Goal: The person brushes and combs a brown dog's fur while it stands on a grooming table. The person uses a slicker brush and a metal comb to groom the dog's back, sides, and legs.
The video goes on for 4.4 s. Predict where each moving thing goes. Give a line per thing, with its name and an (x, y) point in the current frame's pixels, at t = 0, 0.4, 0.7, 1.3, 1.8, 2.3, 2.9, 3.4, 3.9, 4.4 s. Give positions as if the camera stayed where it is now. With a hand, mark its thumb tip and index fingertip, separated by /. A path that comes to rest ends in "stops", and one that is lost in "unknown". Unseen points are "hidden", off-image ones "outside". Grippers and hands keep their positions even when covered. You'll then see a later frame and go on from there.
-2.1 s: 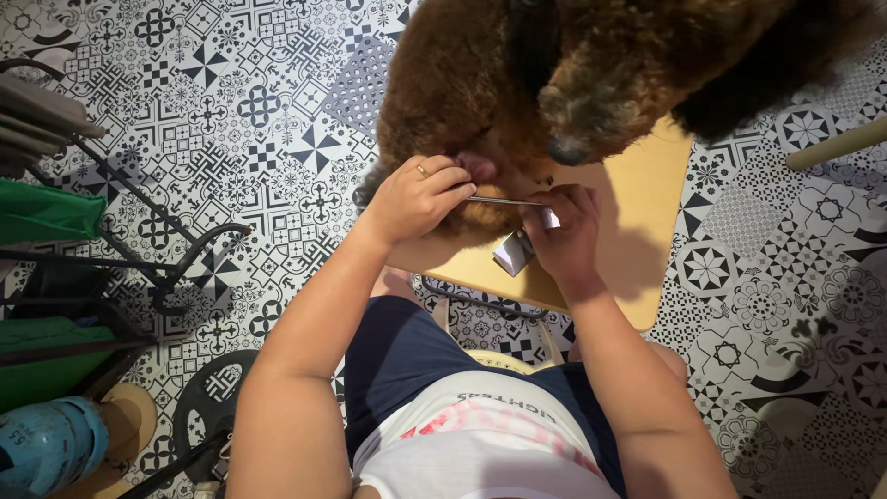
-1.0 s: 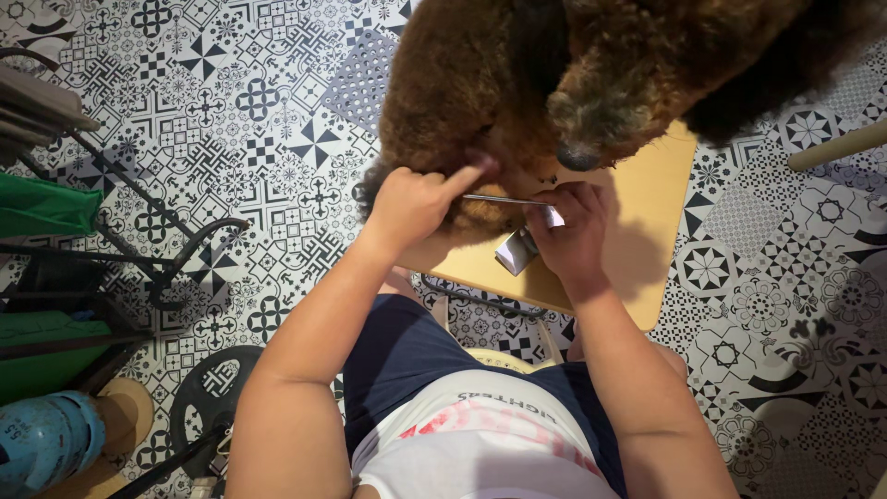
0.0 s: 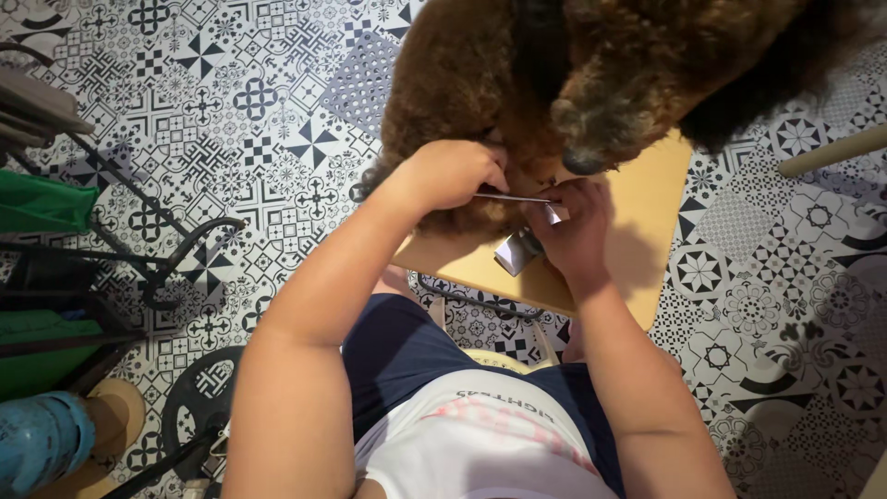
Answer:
metal comb: (517, 200) (527, 196) (527, 195) (521, 182) (506, 226) (520, 183) (529, 185) (517, 192) (532, 204) (547, 221)
left hand: (477, 184)/(504, 191) (483, 193)/(505, 197) (481, 186)/(501, 186) (479, 189)/(485, 184) (472, 183)/(489, 167) (472, 189)/(492, 170) (477, 186)/(490, 170) (464, 205)/(474, 198) (481, 201)/(504, 189) (482, 189)/(493, 182)
right hand: (531, 204)/(542, 201) (531, 203)/(542, 200) (532, 201)/(546, 200) (530, 187)/(549, 187) (511, 224)/(528, 219) (524, 191)/(544, 191) (542, 191)/(556, 193) (530, 201)/(544, 196) (543, 212)/(554, 207) (565, 228)/(577, 222)

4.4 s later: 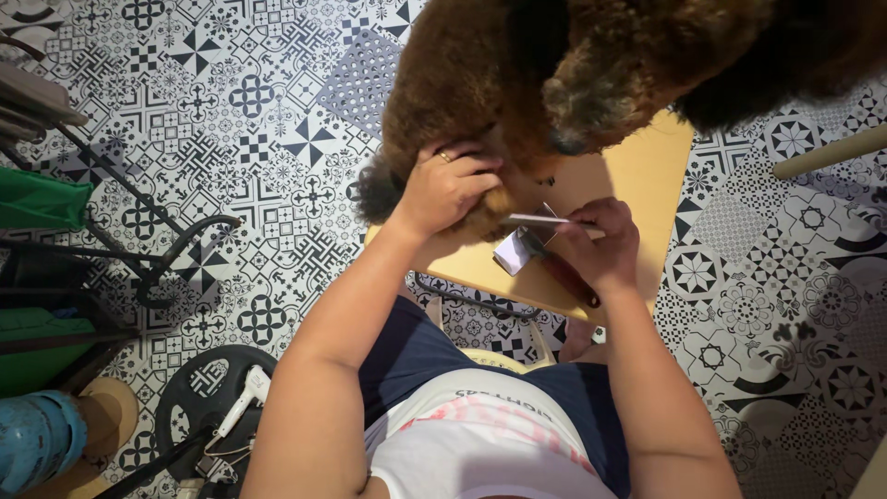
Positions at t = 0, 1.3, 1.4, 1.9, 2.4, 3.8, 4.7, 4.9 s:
metal comb: (546, 220) (615, 217) stops
slicker brush with reddish-brown handle: (543, 258) (485, 231) (486, 232) (482, 253) (490, 214) (433, 269) (443, 186) (447, 217)
left hand: (483, 189)/(494, 182) (462, 229)/(460, 220) (466, 208)/(467, 198) (464, 178)/(483, 165) (449, 206)/(463, 178) (435, 206)/(425, 188) (436, 207)/(431, 188) (436, 209)/(434, 194)
right hand: (561, 228)/(573, 223) (491, 226)/(482, 233) (490, 235)/(482, 238) (487, 252)/(482, 257) (509, 210)/(495, 214) (454, 266)/(457, 277) (464, 199)/(462, 195) (466, 221)/(463, 214)

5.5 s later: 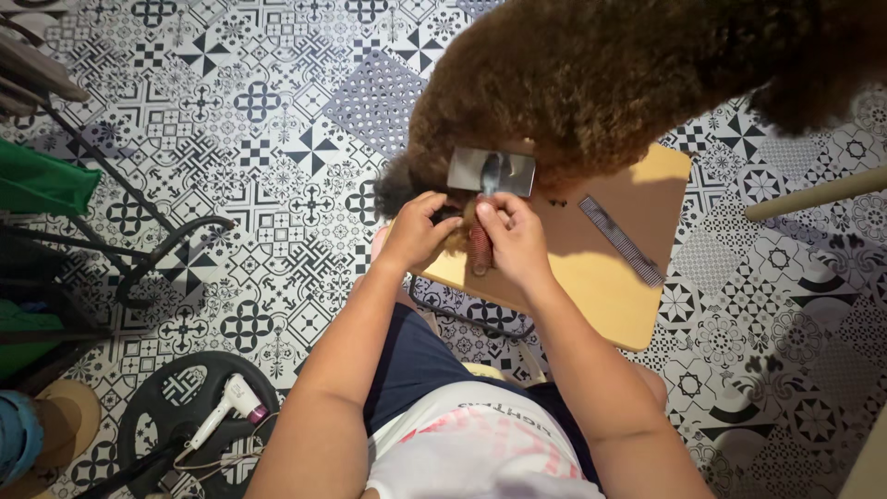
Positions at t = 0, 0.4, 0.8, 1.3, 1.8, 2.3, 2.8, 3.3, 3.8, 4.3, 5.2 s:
slicker brush with reddish-brown handle: (486, 200) (490, 268) (496, 202) (483, 283) (499, 249) (500, 193) (488, 297) (498, 243) (527, 147) (650, 167) (664, 210)
left hand: (458, 221)/(455, 206) (457, 220)/(453, 206) (460, 220)/(455, 202) (461, 220)/(456, 203) (457, 220)/(454, 200) (459, 221)/(455, 200) (463, 221)/(459, 204) (459, 221)/(457, 201) (462, 224)/(461, 201) (466, 223)/(464, 205) (524, 256)/(528, 243)
right hand: (484, 212)/(480, 208) (488, 280)/(477, 276) (498, 207)/(489, 206) (490, 287)/(479, 281) (505, 254)/(494, 253) (500, 199)/(490, 210) (495, 286)/(490, 301) (501, 249)/(494, 247) (519, 168)/(514, 157) (638, 171)/(618, 143) (699, 235)/(718, 215)

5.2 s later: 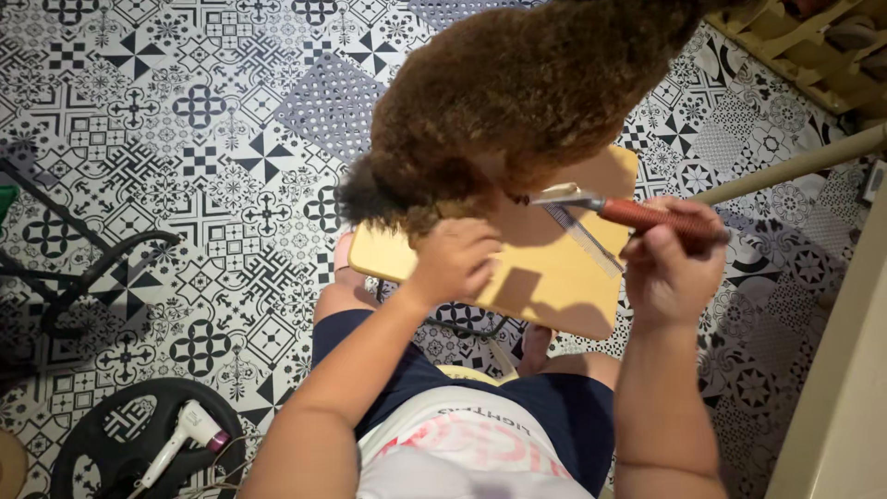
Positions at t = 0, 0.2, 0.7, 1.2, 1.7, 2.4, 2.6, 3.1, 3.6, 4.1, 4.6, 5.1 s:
slicker brush with reddish-brown handle: (613, 209) (551, 212) (605, 191) (632, 173) (695, 155) (596, 229) (523, 228) (532, 191) (570, 231) (479, 203) (534, 192) (567, 263)
left hand: (489, 261)/(491, 248) (514, 273)/(506, 250) (509, 276)/(500, 258) (509, 277)/(501, 261) (508, 275)/(500, 259) (483, 263)/(482, 244) (420, 225)/(408, 200) (471, 287)/(474, 274) (458, 212)/(479, 198) (447, 173)/(467, 159) (455, 256)/(443, 247) (440, 225)/(397, 185)
right hand: (644, 229)/(658, 211) (554, 203)/(564, 194) (612, 186)/(622, 181) (643, 170)/(659, 171) (738, 150)/(746, 154) (608, 225)/(626, 220) (541, 228)/(553, 214) (562, 191)/(579, 177) (600, 235)/(601, 230) (481, 201)/(488, 194) (574, 187)/(566, 186) (632, 278)/(598, 265)

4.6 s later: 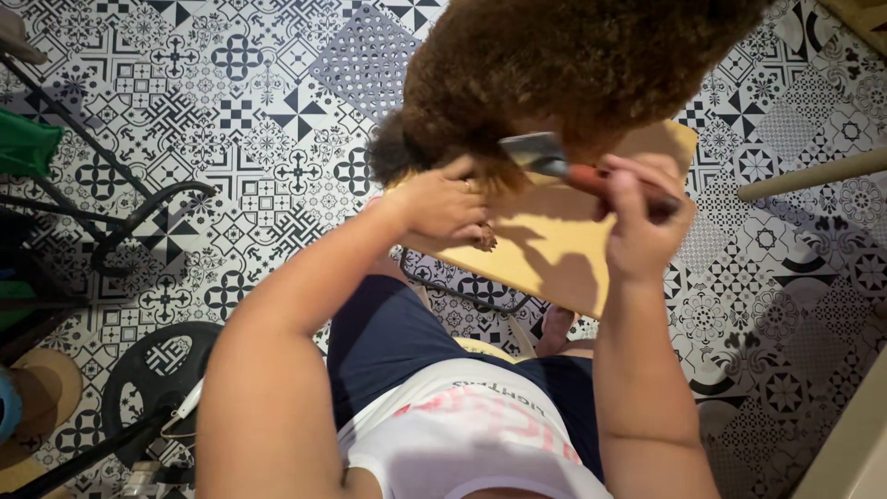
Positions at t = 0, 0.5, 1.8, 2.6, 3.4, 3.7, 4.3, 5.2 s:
slicker brush with reddish-brown handle: (575, 175) (600, 252) (493, 280) (489, 259) (482, 256) (484, 256) (491, 262) (492, 289)
left hand: (480, 233)/(469, 222) (467, 199)/(426, 152) (475, 182)/(492, 173) (472, 188)/(486, 182) (467, 197)/(481, 192) (469, 199)/(481, 198) (469, 188)/(475, 192) (459, 189)/(479, 176)
right hand: (622, 173)/(613, 171) (670, 277)/(634, 258) (499, 292)/(496, 263) (489, 286)/(484, 247) (480, 282)/(478, 243) (484, 283)/(482, 245) (490, 281)/(484, 247) (495, 304)/(485, 273)

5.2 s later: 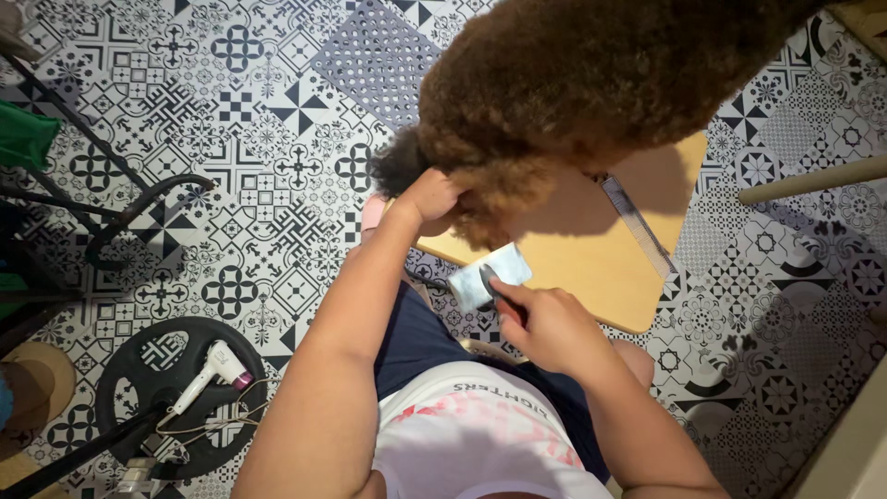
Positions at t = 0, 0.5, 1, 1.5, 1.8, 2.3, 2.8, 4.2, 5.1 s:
slicker brush with reddish-brown handle: (499, 291) (506, 247) (516, 202) (506, 194) (522, 265) (558, 250) (562, 252) (571, 246) (574, 247)
left hand: (465, 188)/(485, 175) (465, 187)/(486, 175) (469, 187)/(477, 181) (431, 175)/(439, 178) (483, 160)/(496, 140) (515, 236)/(518, 205) (531, 168)/(515, 136) (496, 161)/(498, 156) (517, 228)/(507, 228)
right hand: (502, 306)/(492, 275) (513, 277)/(506, 237) (508, 237)/(514, 194) (495, 219)/(506, 174) (524, 291)/(523, 253) (559, 275)/(566, 238) (564, 272)/(569, 236) (574, 270)/(580, 229) (577, 266)/(585, 229)

